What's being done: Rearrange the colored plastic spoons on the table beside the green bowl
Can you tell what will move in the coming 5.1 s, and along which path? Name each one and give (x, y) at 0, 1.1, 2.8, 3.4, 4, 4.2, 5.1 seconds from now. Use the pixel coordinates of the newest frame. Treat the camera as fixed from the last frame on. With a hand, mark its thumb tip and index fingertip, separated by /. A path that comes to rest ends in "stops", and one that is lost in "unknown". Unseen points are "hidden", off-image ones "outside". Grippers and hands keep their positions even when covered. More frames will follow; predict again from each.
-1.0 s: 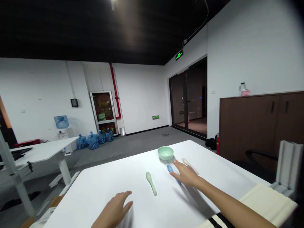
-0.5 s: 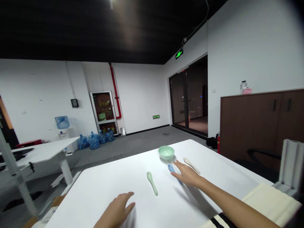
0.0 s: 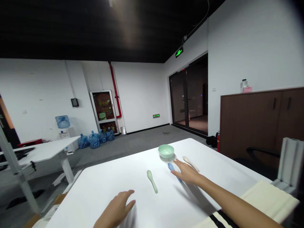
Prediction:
beige plastic spoon: (191, 164) hidden hidden (167, 153) (167, 153) (167, 153) hidden
right hand: (173, 171)/(173, 162) (181, 157)/(184, 154) unknown

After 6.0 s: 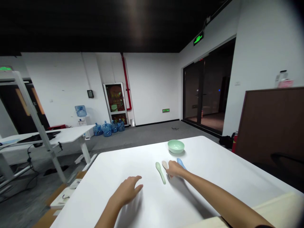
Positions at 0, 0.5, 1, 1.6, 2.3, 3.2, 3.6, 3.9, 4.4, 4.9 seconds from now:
green plastic spoon: (161, 172) (161, 172) (159, 169) (188, 158) (199, 161) (197, 158) stops

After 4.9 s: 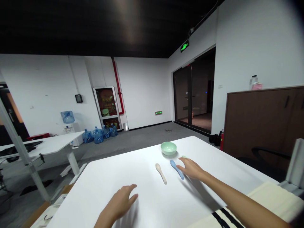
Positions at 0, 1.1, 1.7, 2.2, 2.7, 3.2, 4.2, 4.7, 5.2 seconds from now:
beige plastic spoon: (161, 173) (158, 167) (171, 148) (170, 150) stops
right hand: (177, 164)/(178, 159) (163, 170)/(166, 171) (174, 149)/(176, 150) (171, 150)/(173, 150) (173, 148)/(176, 149) (177, 168)/(179, 160) (177, 163)/(178, 161) (170, 148)/(172, 148) (169, 151)/(171, 148)

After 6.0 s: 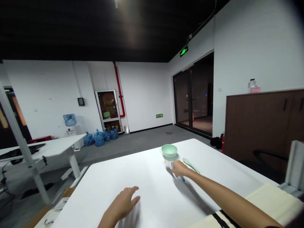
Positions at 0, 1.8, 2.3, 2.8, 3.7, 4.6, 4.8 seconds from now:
blue plastic spoon: (179, 172) (174, 164) (159, 175) (159, 176) stops
right hand: (174, 172)/(177, 175) (176, 168)/(177, 169) (163, 178)/(163, 178) unknown

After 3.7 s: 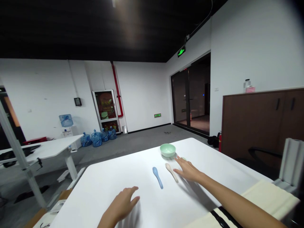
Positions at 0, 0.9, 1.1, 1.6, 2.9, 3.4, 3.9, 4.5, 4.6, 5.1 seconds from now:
beige plastic spoon: (171, 172) (171, 172) (171, 172) (171, 172) hidden (168, 160) (169, 150) (169, 152) stops

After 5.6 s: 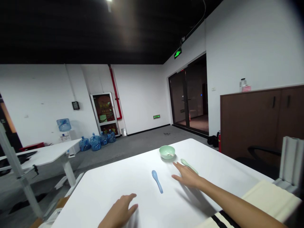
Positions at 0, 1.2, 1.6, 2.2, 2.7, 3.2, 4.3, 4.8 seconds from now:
beige plastic spoon: (169, 155) (169, 155) (169, 155) (169, 155) (167, 154) (171, 150) (184, 168) (185, 170)
right hand: (174, 176)/(174, 163) (174, 176)/(174, 163) (173, 171)/(173, 163) (168, 152)/(171, 152) (169, 155)/(170, 152) (173, 151)/(176, 153) (188, 173)/(187, 173) (189, 165)/(190, 164)

